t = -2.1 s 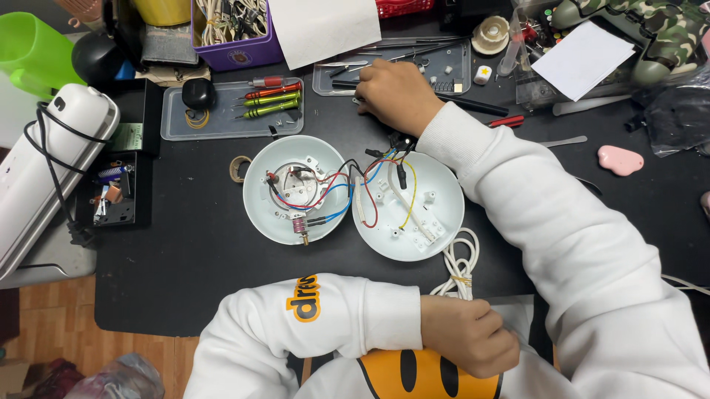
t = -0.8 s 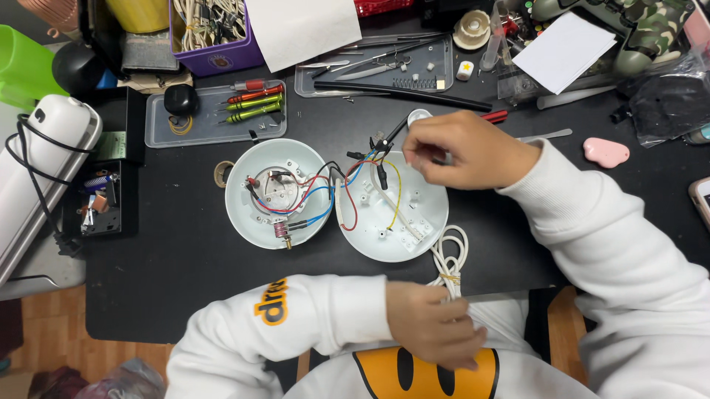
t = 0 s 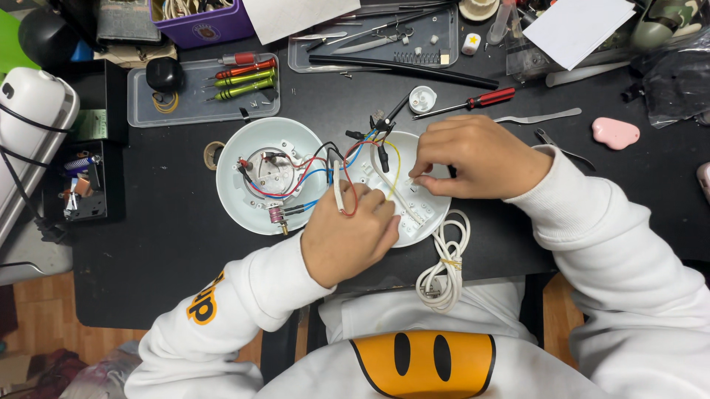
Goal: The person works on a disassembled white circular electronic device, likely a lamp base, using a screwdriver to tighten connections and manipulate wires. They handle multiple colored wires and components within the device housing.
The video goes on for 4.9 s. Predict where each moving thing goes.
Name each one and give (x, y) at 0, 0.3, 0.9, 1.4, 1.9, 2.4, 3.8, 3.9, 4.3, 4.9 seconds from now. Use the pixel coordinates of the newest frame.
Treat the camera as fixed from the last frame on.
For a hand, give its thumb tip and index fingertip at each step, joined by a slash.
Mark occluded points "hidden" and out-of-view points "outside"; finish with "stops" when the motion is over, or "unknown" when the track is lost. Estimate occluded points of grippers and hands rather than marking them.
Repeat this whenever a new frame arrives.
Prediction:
left hand: (395, 220)/(389, 212) (389, 210)/(380, 202) (380, 217)/(380, 210) (392, 221)/(393, 219) (391, 222)/(396, 216) (390, 223)/(395, 217) (396, 222)/(391, 223) (398, 223)/(387, 226) (399, 225)/(390, 228) (402, 232)/(390, 231)
right hand: (417, 175)/(423, 175) (415, 197)/(419, 198) (415, 202)/(417, 202) (417, 200)/(420, 200) (417, 200)/(419, 200) (416, 207)/(430, 207) (420, 214)/(436, 211) (419, 212)/(436, 210) (420, 214)/(437, 211) (422, 209)/(430, 209)

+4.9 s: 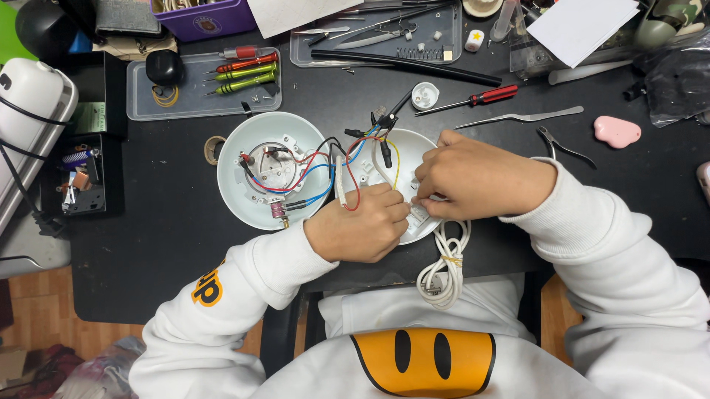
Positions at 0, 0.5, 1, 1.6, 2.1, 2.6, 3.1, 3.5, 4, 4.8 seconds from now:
small silver screw: (349, 70) (349, 70) (349, 70) (351, 73) (378, 118) (416, 183) hidden hidden hidden hidden
left hand: (403, 229)/(391, 227) (403, 227)/(389, 229) (404, 238)/(398, 226) (415, 245)/(400, 225) (414, 242)/(398, 228) (415, 242)/(397, 231) (415, 243)/(409, 223) (416, 244)/(408, 223) (417, 243)/(404, 227) (413, 244)/(397, 229)
right hand: (424, 206)/(431, 206) (420, 119)/(400, 124) (367, 71)/(366, 64) (354, 71)/(362, 70) (401, 66)/(400, 64) (438, 195)/(435, 194) (420, 198)/(421, 193) (417, 195)/(420, 190) (413, 193)/(416, 185) (439, 148)/(431, 141)

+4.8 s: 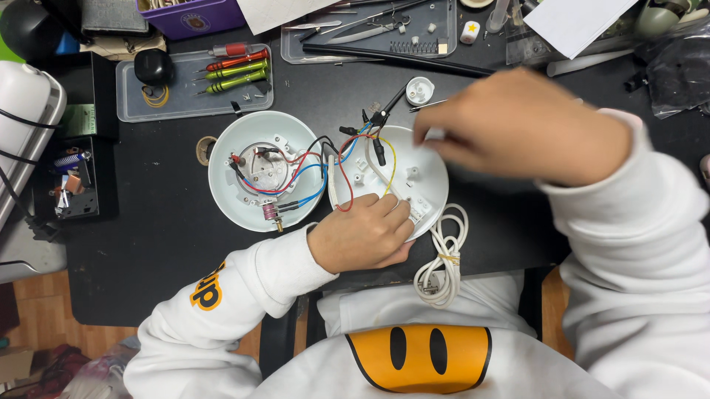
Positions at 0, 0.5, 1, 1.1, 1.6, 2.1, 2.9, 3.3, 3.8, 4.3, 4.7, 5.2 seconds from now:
red-handled screwdriver: (422, 106) (473, 93) (474, 96) (477, 98) (486, 71) (442, 140) (421, 161) (418, 162) (409, 182) (417, 187) stops
left hand: (410, 243)/(393, 228) (411, 239)/(390, 231) (410, 238)/(390, 231) (411, 239)/(391, 231) (413, 238)/(390, 231) (411, 239)/(392, 230) (416, 242)/(407, 219) (416, 243)/(406, 219) (414, 240)/(401, 224) stops
right hand: (433, 145)/(425, 139) (493, 91)/(488, 81) (495, 86)/(498, 90) (500, 99)/(501, 86) (489, 66)/(505, 55) (452, 148)/(433, 117) (418, 167)/(397, 146) (413, 169)/(395, 150) (393, 198)/(387, 173) (414, 191)/(400, 178) (410, 186)/(404, 172) (413, 190)/(399, 180)

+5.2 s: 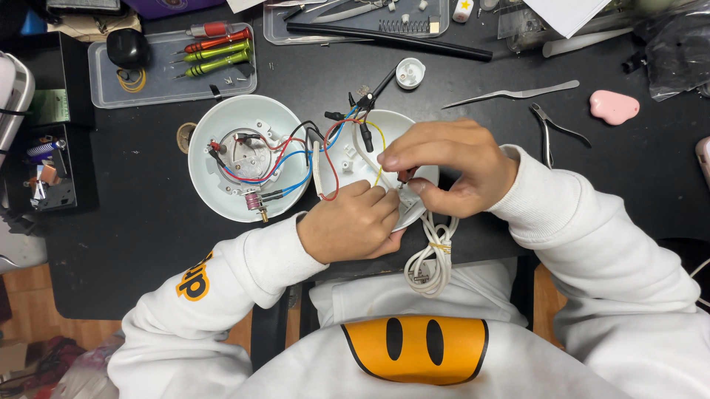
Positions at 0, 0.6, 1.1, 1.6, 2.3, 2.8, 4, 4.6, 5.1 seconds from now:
red-handled screwdriver: (405, 175) (405, 179) (403, 182) (403, 184) (403, 192) (401, 189) (403, 178) stops
right hand: (401, 177)/(385, 167) (400, 178)/(393, 174) (394, 177)/(394, 177) (394, 180)/(394, 180) (398, 194)/(385, 188) (394, 189)/(385, 184) (396, 176)/(394, 172) (403, 180)/(390, 171) (397, 175)/(394, 171)

